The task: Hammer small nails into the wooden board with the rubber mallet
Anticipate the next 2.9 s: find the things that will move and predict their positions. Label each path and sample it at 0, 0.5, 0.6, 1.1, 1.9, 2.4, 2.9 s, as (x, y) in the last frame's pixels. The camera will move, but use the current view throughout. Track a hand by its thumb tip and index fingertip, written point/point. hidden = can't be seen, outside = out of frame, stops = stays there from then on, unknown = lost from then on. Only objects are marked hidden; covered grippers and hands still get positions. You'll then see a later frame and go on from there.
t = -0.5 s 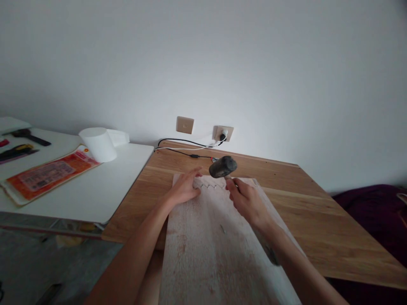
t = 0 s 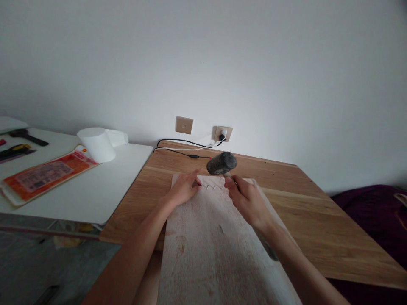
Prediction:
black rubber mallet: (227, 175) (229, 177) (228, 182) (212, 187) (244, 164) (240, 170) (237, 174)
left hand: (198, 188)/(205, 171) (198, 191)/(203, 171) (197, 188)/(202, 171) (192, 174)/(194, 165) stops
right hand: (226, 179)/(228, 193) (229, 180)/(229, 194) (230, 185)/(230, 199) (216, 188)/(220, 200) (238, 170)/(237, 184) unknown

